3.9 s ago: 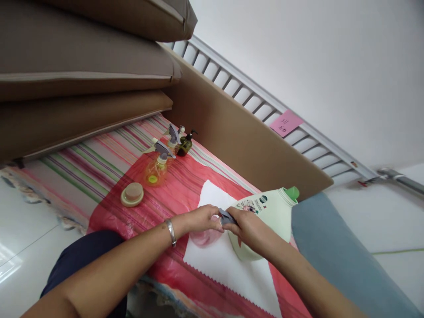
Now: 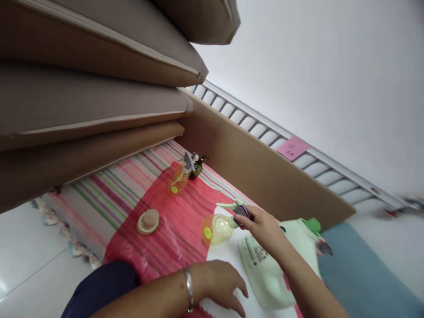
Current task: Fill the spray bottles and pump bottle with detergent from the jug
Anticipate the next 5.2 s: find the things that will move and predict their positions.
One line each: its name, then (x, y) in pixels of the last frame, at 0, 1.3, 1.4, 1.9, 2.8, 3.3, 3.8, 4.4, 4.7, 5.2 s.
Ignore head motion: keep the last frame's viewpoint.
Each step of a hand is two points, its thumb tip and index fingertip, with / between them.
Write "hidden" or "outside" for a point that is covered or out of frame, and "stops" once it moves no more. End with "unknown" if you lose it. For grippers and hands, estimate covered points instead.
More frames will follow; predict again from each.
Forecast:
yellow spray bottle body: (219, 230) (233, 269) (234, 270) (231, 274) (250, 269) (253, 257) (250, 265) (238, 275) (244, 277) (243, 262)
grey and pale yellow spray head with tube: (240, 211) (246, 253) (247, 255) (239, 241) (236, 221) (225, 209) (227, 211) (233, 216) (212, 193) (204, 201)
left hand: outside/(247, 300) (249, 277)/(246, 269) (247, 276)/(246, 271) (249, 262)/(249, 251) (251, 242)/(255, 238) (238, 224)/(241, 220) (237, 223)/(241, 221) (241, 232)/(242, 228) (223, 205)/(223, 203) (222, 210)/(216, 210)
right hand: (235, 214)/(239, 222) (245, 254)/(249, 266) (246, 255)/(249, 266) (249, 267)/(250, 254) (269, 269)/(245, 252) (278, 279)/(260, 247) (272, 272)/(244, 248) (225, 282)/(237, 243) (236, 287)/(248, 257) (237, 264)/(251, 255)

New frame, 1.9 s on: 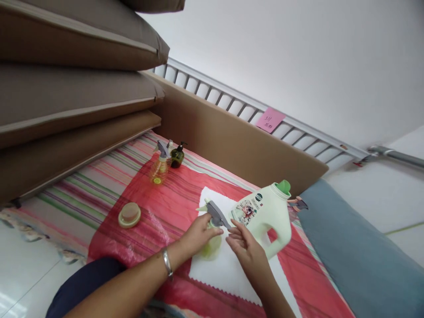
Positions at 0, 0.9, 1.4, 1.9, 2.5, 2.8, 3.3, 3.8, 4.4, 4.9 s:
yellow spray bottle body: (211, 245) (222, 236) (223, 225) (220, 233) (210, 244) (223, 244) (224, 232) (220, 235) stops
grey and pale yellow spray head with tube: (216, 215) (204, 197) (194, 188) (196, 190) (204, 194) (182, 176) (176, 185) (194, 201) (196, 201) (198, 204)
pale green detergent jug: (264, 217) (264, 217) (264, 217) (264, 217) (264, 217) (264, 217) (264, 217) (264, 217) (261, 221) (297, 257)
left hand: (223, 230)/(225, 221) (216, 213)/(222, 208) (205, 199)/(209, 195) (205, 199)/(209, 196) (211, 206)/(213, 202) (192, 185)/(193, 183) (194, 190)/(189, 191) (209, 206)/(208, 209) (210, 209)/(209, 212) (212, 211)/(211, 213)
right hand: (225, 234)/(228, 224) (240, 232)/(221, 223) (242, 239)/(234, 216) (240, 234)/(220, 219) (201, 252)/(214, 217) (218, 254)/(228, 227) (218, 235)/(233, 225) (231, 250)/(241, 233) (272, 228)/(272, 231) (319, 248)/(320, 258)

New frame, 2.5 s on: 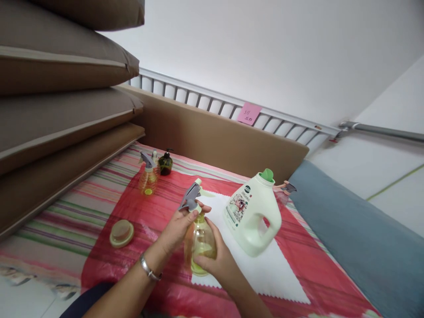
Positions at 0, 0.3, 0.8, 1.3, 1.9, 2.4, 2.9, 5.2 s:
yellow spray bottle body: (203, 246) (219, 243) (219, 231) (216, 234) stops
grey and pale yellow spray head with tube: (191, 197) (167, 184) (163, 194) (185, 205) (187, 206) (189, 207) (201, 209) (209, 209)
pale green detergent jug: (254, 213) (254, 213) (254, 213) (254, 213) (254, 212) (288, 240) (311, 270) hidden
left hand: (198, 208)/(201, 204) (177, 191)/(179, 189) (180, 195)/(176, 198) (198, 208)/(199, 211) (201, 210)/(201, 214) (203, 212)/(203, 214) (211, 215)/(218, 211) (219, 215)/(222, 210)
right hand: (196, 256)/(206, 218) (216, 254)/(222, 224) (214, 235)/(228, 221) (228, 247)/(236, 228) (263, 217)/(265, 220) (305, 227)/(309, 237) (319, 258)/(312, 251) unknown

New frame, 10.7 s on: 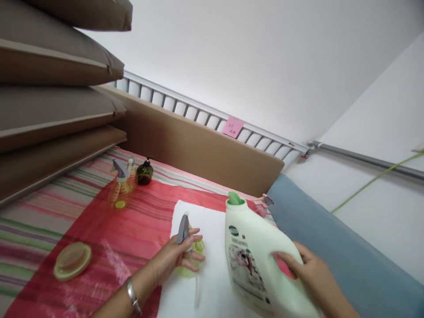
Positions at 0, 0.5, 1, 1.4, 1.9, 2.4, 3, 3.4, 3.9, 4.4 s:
grey and pale yellow spray head with tube: (184, 230) (171, 230) (150, 289) (220, 237) (219, 213) (206, 235) (204, 234) (202, 222) (196, 229) (197, 241)
pale green detergent jug: (260, 261) (226, 215) stops
left hand: (193, 234)/(199, 229) (181, 236)/(189, 226) (172, 297)/(170, 282) (247, 242)/(234, 226) (236, 216)/(227, 209) (220, 239)/(212, 232) (218, 237)/(212, 238) (213, 229)/(208, 233) (209, 236)/(204, 239) (210, 250)/(204, 241)
right hand: (277, 250)/(279, 252) (232, 218)/(235, 221) (248, 238)/(246, 229) (274, 300)/(264, 290) (245, 278)/(237, 274) (242, 297)/(235, 298) (236, 307)/(232, 308) (231, 311)/(227, 312) (228, 317)/(223, 317) outside

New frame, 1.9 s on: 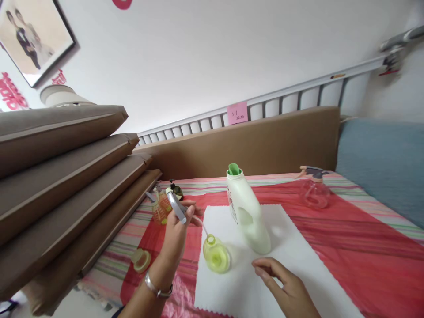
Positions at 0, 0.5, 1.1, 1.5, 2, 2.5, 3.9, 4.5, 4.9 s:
yellow spray bottle body: (217, 255) (217, 255) (217, 255) (217, 255) (217, 255) (217, 255) (211, 251) (252, 284) (267, 307)
grey and pale yellow spray head with tube: (177, 208) (203, 229) (205, 229) (202, 219) (201, 227) (204, 237) (188, 231) (216, 244) (236, 237)
left hand: (192, 206)/(193, 202) (215, 230)/(215, 227) (220, 230)/(219, 233) (214, 223)/(216, 229) (216, 231)/(216, 235) (219, 244)/(216, 237) (203, 233)/(204, 233) (241, 256)/(238, 251) (264, 262)/(261, 259)
right hand: (256, 268)/(253, 266) (256, 288)/(252, 289) (255, 299)/(250, 300) (253, 304)/(248, 304) (251, 310)/(246, 309) (252, 312)/(245, 310) (250, 314)/(244, 310) (284, 296)/(258, 252) (298, 287)/(254, 279)

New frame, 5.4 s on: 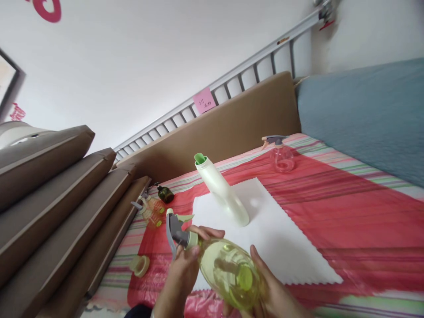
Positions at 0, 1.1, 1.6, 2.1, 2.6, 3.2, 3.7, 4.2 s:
yellow spray bottle body: (229, 273) (225, 266) (228, 259) (226, 261) (222, 267) stops
left hand: (201, 245)/(208, 241) (179, 232)/(197, 226) (193, 233)/(200, 227) (195, 230)/(204, 227) (194, 230)/(204, 231) (190, 230)/(200, 234) (184, 233)/(194, 235) (187, 233)/(198, 235)
right hand: (241, 246)/(216, 274) (241, 250)/(224, 262) (242, 249)/(229, 247) (245, 250)/(227, 247) (237, 280)/(220, 252) (235, 268)/(216, 265) (238, 252)/(214, 268) (239, 264)/(219, 260)

